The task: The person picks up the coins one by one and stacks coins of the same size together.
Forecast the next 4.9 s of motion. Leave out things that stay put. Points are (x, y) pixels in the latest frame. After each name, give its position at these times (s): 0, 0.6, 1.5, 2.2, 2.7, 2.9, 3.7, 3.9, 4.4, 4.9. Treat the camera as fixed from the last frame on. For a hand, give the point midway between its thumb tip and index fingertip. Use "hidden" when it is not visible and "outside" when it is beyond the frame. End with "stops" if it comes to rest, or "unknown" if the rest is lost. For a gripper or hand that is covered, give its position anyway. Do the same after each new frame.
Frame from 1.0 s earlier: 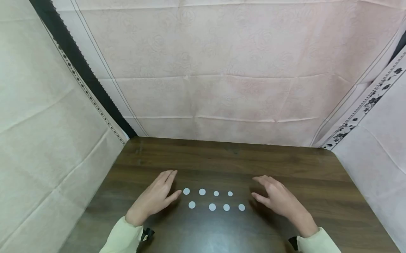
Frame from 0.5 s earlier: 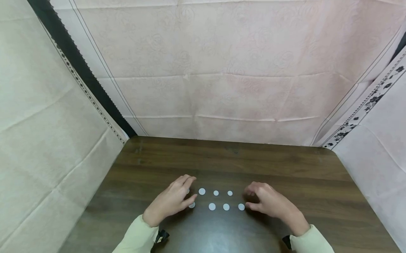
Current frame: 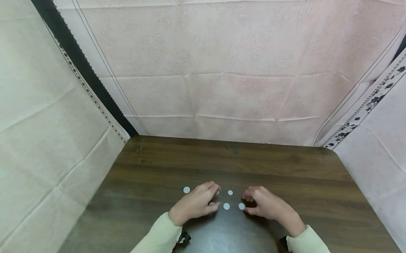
left hand: (218, 198) (233, 205) (237, 208) (238, 208) (238, 211) (237, 213) (231, 210) (229, 207) (226, 207) (226, 209)
right hand: (242, 206) (243, 208) (241, 208) (241, 209) (241, 211) (241, 213) stops

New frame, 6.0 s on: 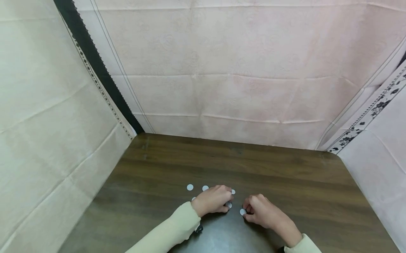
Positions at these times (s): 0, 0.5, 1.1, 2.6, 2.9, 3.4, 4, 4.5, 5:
silver coin: (230, 206) (230, 206) (230, 207) (238, 210) (238, 211) stops
left hand: (227, 207) (225, 207) (225, 207) (234, 213) stops

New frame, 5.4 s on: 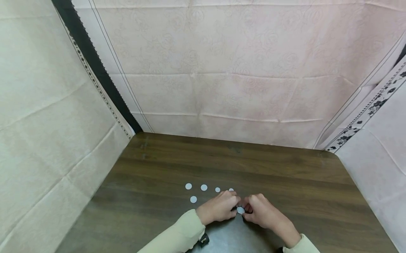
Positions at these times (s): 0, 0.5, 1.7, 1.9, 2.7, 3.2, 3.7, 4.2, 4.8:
left hand: (234, 209) (234, 209) (236, 210) (236, 210) (235, 210) (228, 205) (217, 201) (204, 201) (192, 201)

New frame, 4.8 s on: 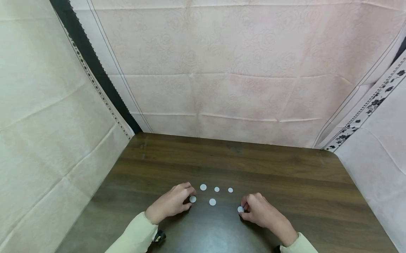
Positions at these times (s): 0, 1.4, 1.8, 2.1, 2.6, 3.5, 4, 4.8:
silver coin: (193, 200) (194, 200) (194, 200) (194, 200) (194, 200) (195, 200) (196, 201) (199, 205)

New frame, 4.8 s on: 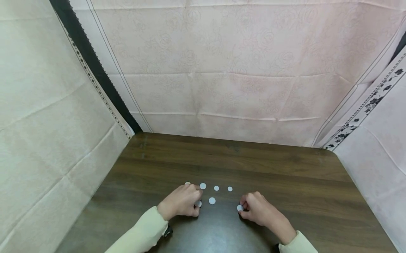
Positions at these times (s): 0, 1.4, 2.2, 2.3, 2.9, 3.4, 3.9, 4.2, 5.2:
silver coin: (212, 201) (212, 201) (212, 201) (212, 201) (212, 201) (211, 201) (212, 201) (211, 202) (203, 207)
right hand: (239, 211) (238, 209) (218, 201) (215, 200) (212, 202) (211, 203) (214, 203) (213, 204) (203, 209)

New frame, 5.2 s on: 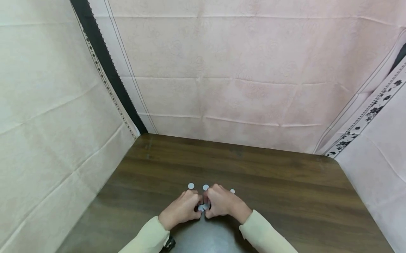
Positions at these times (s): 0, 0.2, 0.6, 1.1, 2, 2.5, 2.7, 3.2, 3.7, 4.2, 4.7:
left hand: (196, 210) (196, 210) (197, 210) (197, 210) (197, 209) (198, 209) (197, 210) (196, 210) (188, 205) (185, 192) (189, 187)

